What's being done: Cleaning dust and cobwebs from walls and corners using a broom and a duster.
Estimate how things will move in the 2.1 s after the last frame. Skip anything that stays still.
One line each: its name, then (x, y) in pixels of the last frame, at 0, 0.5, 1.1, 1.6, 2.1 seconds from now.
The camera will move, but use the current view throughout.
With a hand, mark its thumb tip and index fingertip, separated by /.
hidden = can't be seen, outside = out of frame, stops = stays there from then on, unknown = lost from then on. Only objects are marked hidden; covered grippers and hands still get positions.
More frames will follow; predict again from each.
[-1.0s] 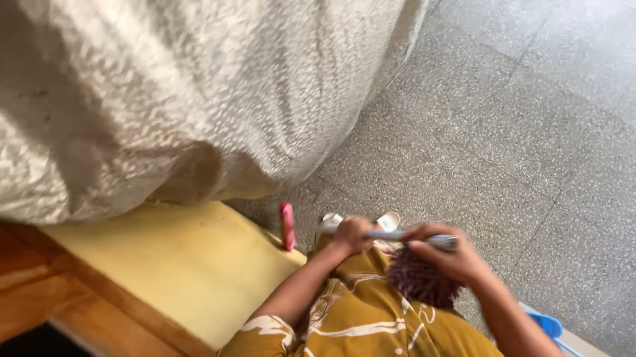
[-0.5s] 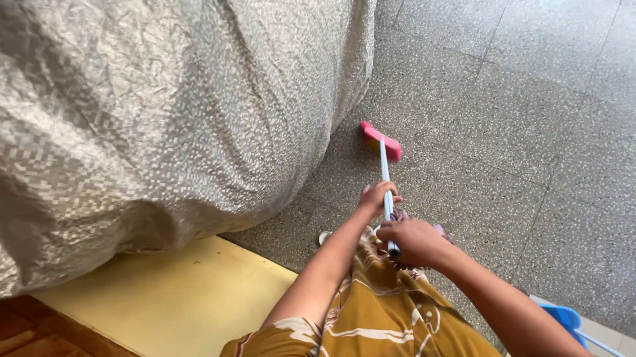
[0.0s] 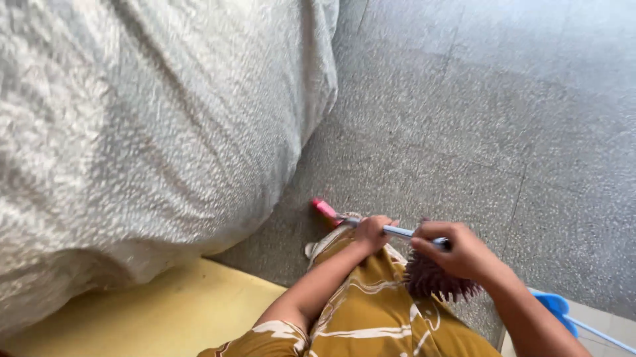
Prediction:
pink broom with pale blue handle: (388, 230) (399, 164) (369, 154) (356, 165) (378, 179)
purple chenille duster: (440, 279) (430, 257) (386, 225) (372, 196) (327, 251)
left hand: (398, 220)/(388, 226) (412, 190)/(402, 189) (377, 173)/(368, 176) (362, 169)/(353, 171) (364, 214)/(362, 203)
right hand: (413, 239)/(416, 238) (418, 242)/(426, 239) (364, 203)/(369, 202) (375, 164)/(380, 169) (335, 255)/(339, 251)

